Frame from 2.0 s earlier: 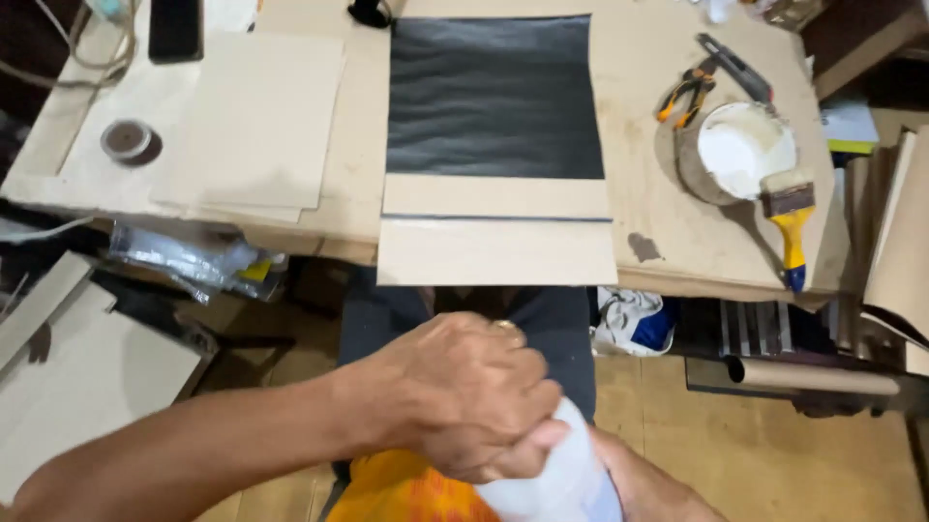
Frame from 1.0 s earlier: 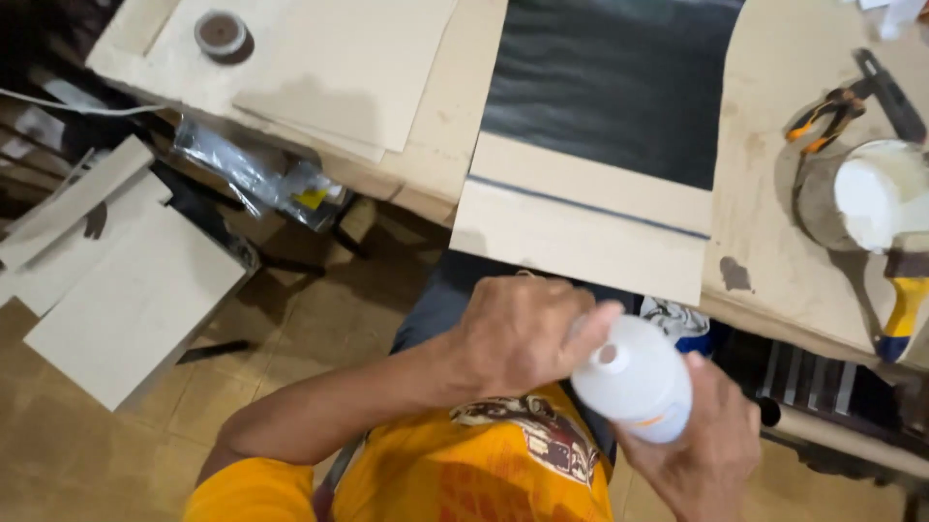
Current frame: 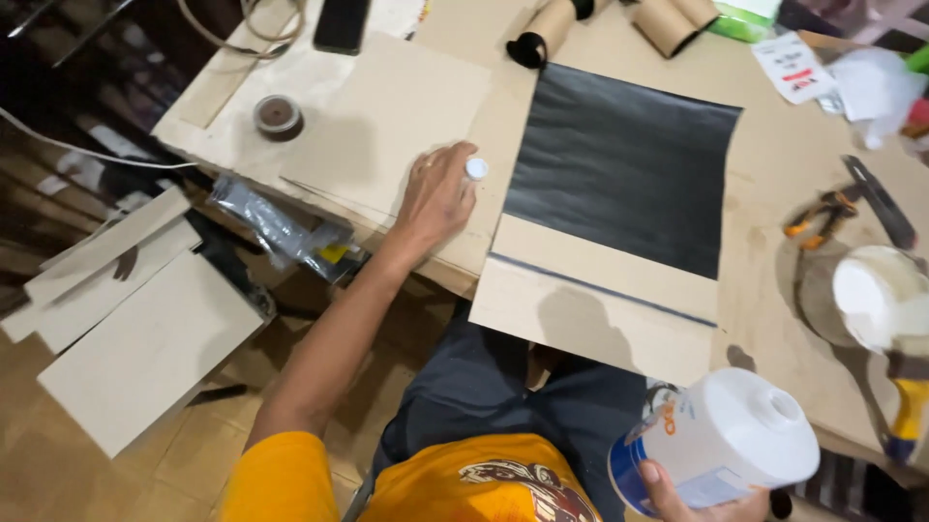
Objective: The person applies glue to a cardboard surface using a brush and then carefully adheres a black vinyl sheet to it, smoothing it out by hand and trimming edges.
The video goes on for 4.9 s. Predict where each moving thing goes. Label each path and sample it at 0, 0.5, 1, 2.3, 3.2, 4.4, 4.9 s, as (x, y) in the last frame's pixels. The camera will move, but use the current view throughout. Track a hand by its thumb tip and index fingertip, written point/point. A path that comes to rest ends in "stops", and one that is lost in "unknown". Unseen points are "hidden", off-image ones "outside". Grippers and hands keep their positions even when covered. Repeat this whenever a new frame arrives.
white glue bottle with blue label: (711, 442) (704, 432) (558, 342) (529, 126) (565, 87) (583, 81) (583, 82)
yellow and blue paintbrush: (910, 394) (910, 394) (910, 394) (772, 374) (670, 328) (672, 315) (673, 316)
left hand: (470, 186)/(473, 155) (488, 210)/(487, 173) (534, 298)/(557, 263) (547, 114)/(558, 114) (592, 85)/(616, 87) (618, 75)/(638, 76) (617, 74)/(636, 79)
right hand: (643, 465)/(692, 415) (636, 457)/(680, 426) (837, 404)/(818, 371) (784, 377)/(792, 380) (671, 339)/(679, 324) (665, 323)/(677, 309) (667, 323)/(678, 309)

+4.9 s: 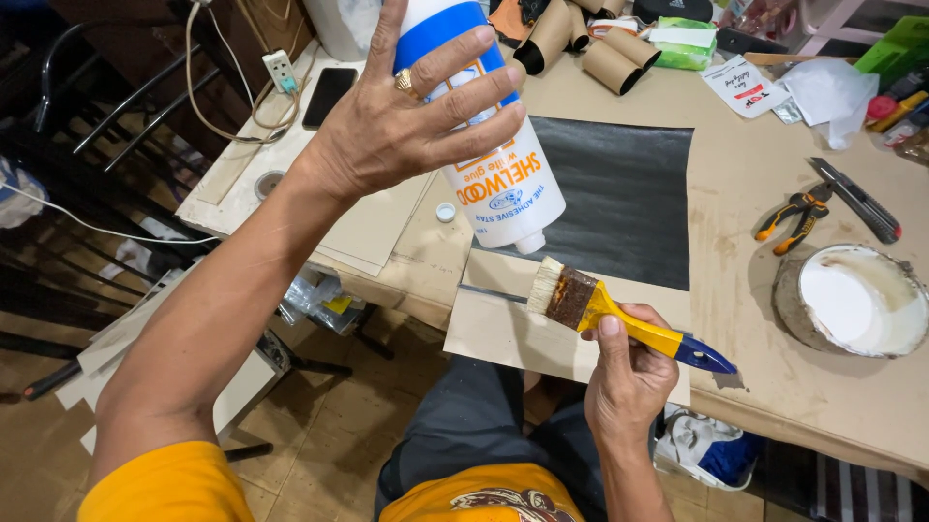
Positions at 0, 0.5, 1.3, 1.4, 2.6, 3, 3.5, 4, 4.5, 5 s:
white glue bottle with blue label: (476, 119) (478, 119) (483, 117) (483, 116) (492, 115) (489, 132) (480, 179) (489, 174) (449, 96) (461, 85)
yellow and blue paintbrush: (618, 315) (620, 316) (623, 318) (623, 318) (628, 320) (638, 323) (622, 304) (547, 324) (610, 313) (714, 340)
left hand: (509, 109)/(511, 110) (506, 104)/(514, 110) (511, 98)/(523, 111) (511, 97)/(524, 109) (525, 91)/(540, 106) (497, 116)/(520, 109) (461, 170)/(482, 136) (453, 202)/(454, 133) (472, 139)/(422, 82) (483, 114)/(435, 80)
right hand: (612, 321)/(623, 308) (613, 324)/(626, 309) (613, 325)/(625, 311) (612, 325)/(626, 312) (614, 326)/(630, 311) (629, 329)/(645, 316) (620, 315)/(633, 303) (562, 329)/(576, 316) (636, 325)/(622, 308) (740, 355)/(725, 342)

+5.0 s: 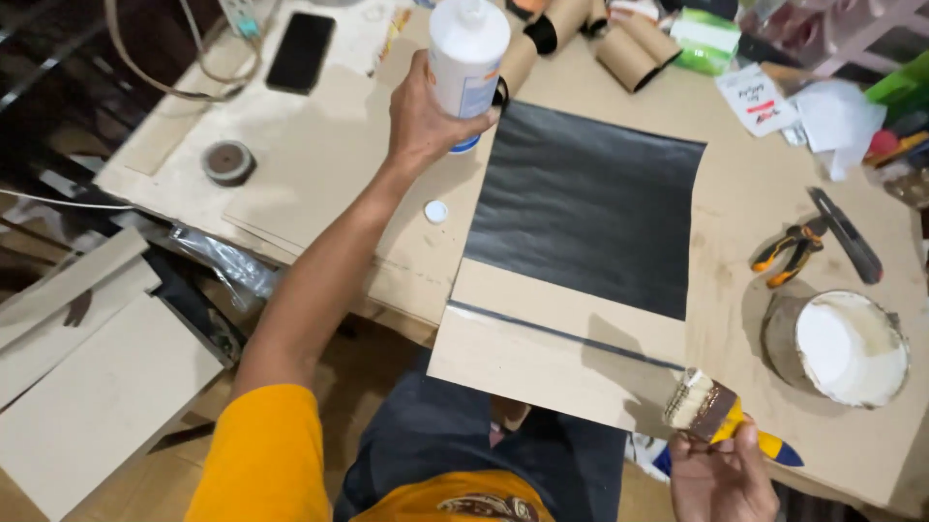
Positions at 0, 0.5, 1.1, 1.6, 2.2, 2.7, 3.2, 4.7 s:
white glue bottle with blue label: (466, 70) hidden hidden hidden hidden (455, 147) stops
yellow and blue paintbrush: (730, 419) (740, 425) (637, 373) (616, 374) (686, 385) (622, 385) (615, 369) (724, 402)
right hand: (743, 422)/(729, 407) (729, 424)/(745, 416) (619, 372)/(630, 363) (619, 377)/(611, 361) (684, 388)/(681, 377) (624, 377)/(614, 372) (620, 379)/(614, 359) (714, 398)/(732, 397)

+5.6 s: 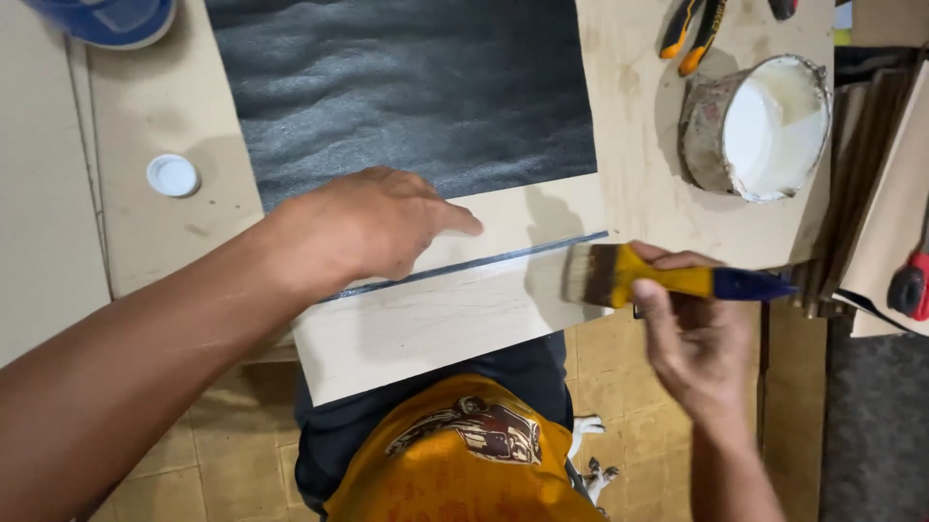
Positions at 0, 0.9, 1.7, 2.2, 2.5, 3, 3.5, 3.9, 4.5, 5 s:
yellow and blue paintbrush: (656, 277) (382, 344) (361, 352) (332, 385) (375, 353) (326, 407) (582, 302) (468, 298) (195, 369) (245, 372)
left hand: (387, 233)/(477, 226) (410, 239)/(482, 230) (434, 247)/(490, 236) (435, 238)/(491, 232) (450, 247)/(467, 248) (445, 242)/(466, 250) (425, 233)/(480, 241) (443, 244)/(476, 248) (439, 249)/(437, 256) (441, 237)/(448, 244)
right hand: (643, 287)/(655, 269) (423, 360)/(438, 328) (402, 356)/(427, 328) (379, 388)/(399, 355) (420, 356)/(448, 327) (395, 406)/(415, 373) (602, 316)/(624, 297) (499, 313)/(515, 291) (288, 368)/(299, 334) (331, 362)/(341, 338)

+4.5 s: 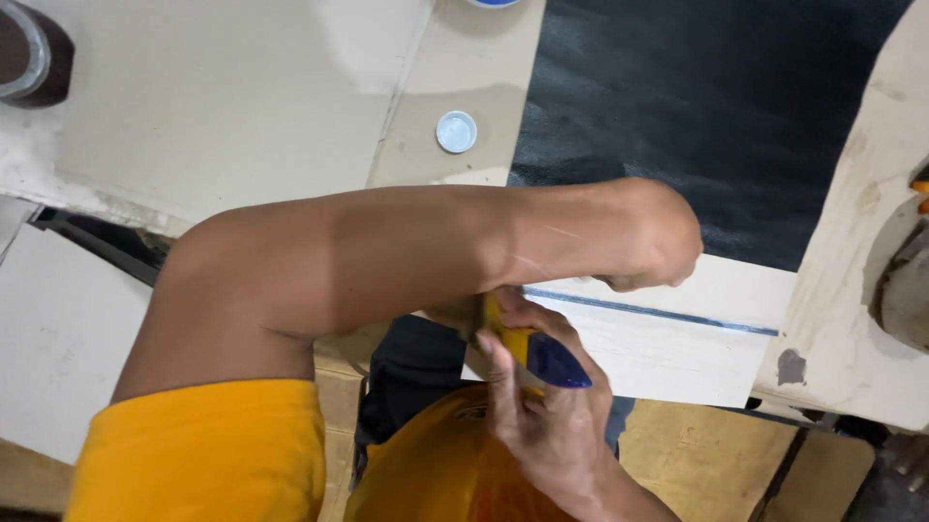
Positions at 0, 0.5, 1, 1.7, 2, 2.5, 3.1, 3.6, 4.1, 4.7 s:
yellow and blue paintbrush: (518, 342) (536, 352) (823, 433) (897, 395) (829, 378) outside outside stops
curled black vinyl strip with tan backing: hidden hidden hidden hidden hidden outside outside outside outside (902, 215)
left hand: (578, 268)/(573, 274) (612, 265)/(612, 274) (617, 260)/(663, 287) (640, 267)/(676, 285) (639, 271)/(673, 293) (590, 277)/(667, 278) (594, 283)/(650, 258) (523, 260)/(561, 225) (329, 326)/(336, 294) (740, 399)/(774, 329)
right hand: (495, 346)/(520, 320) (526, 355)/(540, 336) (799, 426)/(819, 424) (878, 389)/(902, 386) (839, 377)/(853, 371) outside outside (888, 368)/(886, 351) outside outside

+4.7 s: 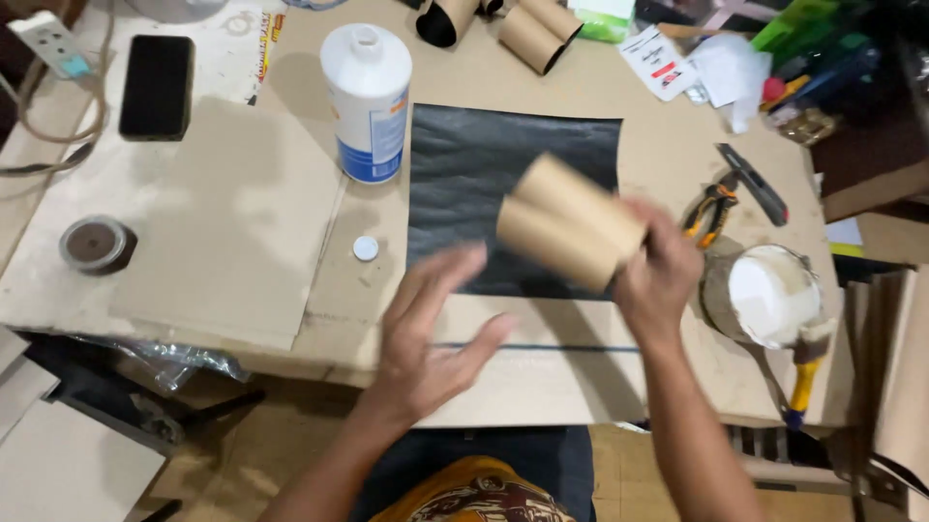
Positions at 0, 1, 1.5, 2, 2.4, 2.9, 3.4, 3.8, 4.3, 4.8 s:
curled black vinyl strip with tan backing: (570, 222) outside outside outside (575, 521) (579, 516) (545, 470) (552, 453) (534, 398) (532, 390)
left hand: (500, 323)/(480, 267) outside/(600, 512) outside (445, 514)/(446, 474) (421, 473)/(424, 460) (414, 479)/(419, 485) (405, 448)/(392, 438) (416, 441)/(417, 428) (411, 391)/(408, 369) (408, 384)/(410, 361)
right hand: (624, 228)/(617, 204) (593, 472)/(591, 466) (630, 516)/(732, 492) (763, 503)/(742, 500) (726, 498)/(716, 489) (713, 480)/(694, 461) (688, 453)/(680, 448) (667, 433)/(700, 411) (657, 391)/(673, 382) (652, 382)/(657, 374)

